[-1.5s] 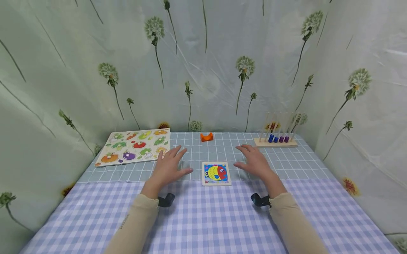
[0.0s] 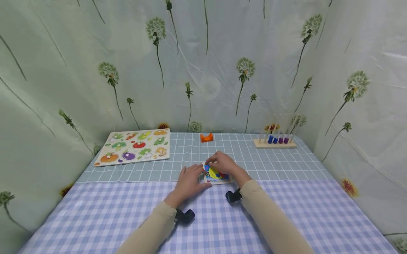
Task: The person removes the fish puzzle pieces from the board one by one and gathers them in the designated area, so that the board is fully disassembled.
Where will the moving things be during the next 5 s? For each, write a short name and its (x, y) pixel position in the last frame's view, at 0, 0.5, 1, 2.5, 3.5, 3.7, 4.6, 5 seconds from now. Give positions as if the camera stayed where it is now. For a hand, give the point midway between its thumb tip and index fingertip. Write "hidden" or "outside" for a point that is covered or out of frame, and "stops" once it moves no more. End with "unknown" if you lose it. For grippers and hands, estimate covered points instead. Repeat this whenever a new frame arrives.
blue corner puzzle piece with yellow patch: (207, 167) (207, 167) (207, 167) (208, 166) (209, 164) (210, 164) (239, 161) (239, 160)
right hand: (205, 166) (207, 166) (206, 165) (205, 167) (204, 164) (205, 162) (236, 157) (236, 158)

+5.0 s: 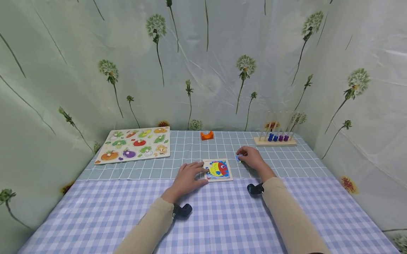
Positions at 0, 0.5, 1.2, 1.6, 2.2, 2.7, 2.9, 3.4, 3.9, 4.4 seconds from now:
blue, yellow and red edge puzzle piece: (218, 164) (218, 164) (218, 164) (216, 163) (216, 162) (216, 162) (216, 161) (217, 160) (219, 156) (231, 153)
right hand: (237, 156) (236, 155) (215, 159) (210, 164) (210, 164) (211, 164) (212, 162) (212, 160) (217, 155) (229, 152)

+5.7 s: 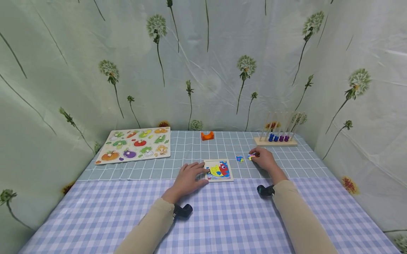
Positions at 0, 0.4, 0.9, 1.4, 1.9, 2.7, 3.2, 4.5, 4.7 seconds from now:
blue corner puzzle piece with red patch: (224, 164) (224, 164) (224, 164) (224, 164) (224, 164) (225, 164) (225, 163) (239, 149) (245, 148)
right hand: (250, 156) (250, 157) (246, 154) (228, 158) (220, 165) (220, 166) (219, 166) (236, 149) (243, 147)

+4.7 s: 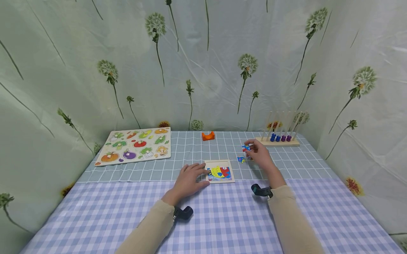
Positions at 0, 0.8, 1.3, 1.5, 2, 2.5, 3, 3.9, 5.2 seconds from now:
blue corner puzzle piece with red patch: (247, 148) (266, 154) (265, 156) stops
right hand: (245, 148) (263, 154) (263, 155) (264, 156) (264, 155) (252, 150) (237, 149) (210, 170) (209, 170)

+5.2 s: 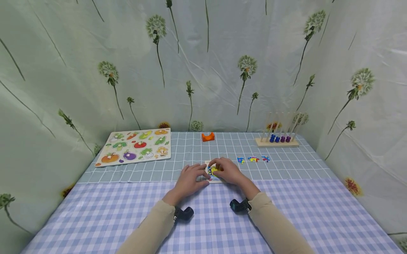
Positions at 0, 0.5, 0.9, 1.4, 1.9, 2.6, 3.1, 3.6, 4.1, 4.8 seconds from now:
striped fish tail puzzle piece: (212, 170) (212, 170) (212, 170) (212, 168) (216, 163) (236, 161) (243, 166) (243, 168) (244, 169) hidden
right hand: (209, 170) (210, 170) (210, 170) (211, 168) (214, 163) (234, 160) (240, 166) (240, 168) (239, 167) (226, 167)

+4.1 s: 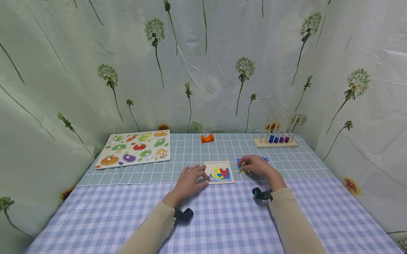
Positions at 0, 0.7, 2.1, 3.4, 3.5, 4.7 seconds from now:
yellow fish body puzzle piece: (218, 171) (218, 171) (218, 170) (219, 168) (219, 167) (234, 161)
right hand: (238, 168) (225, 167) (215, 171) (216, 167) (216, 167) (233, 159)

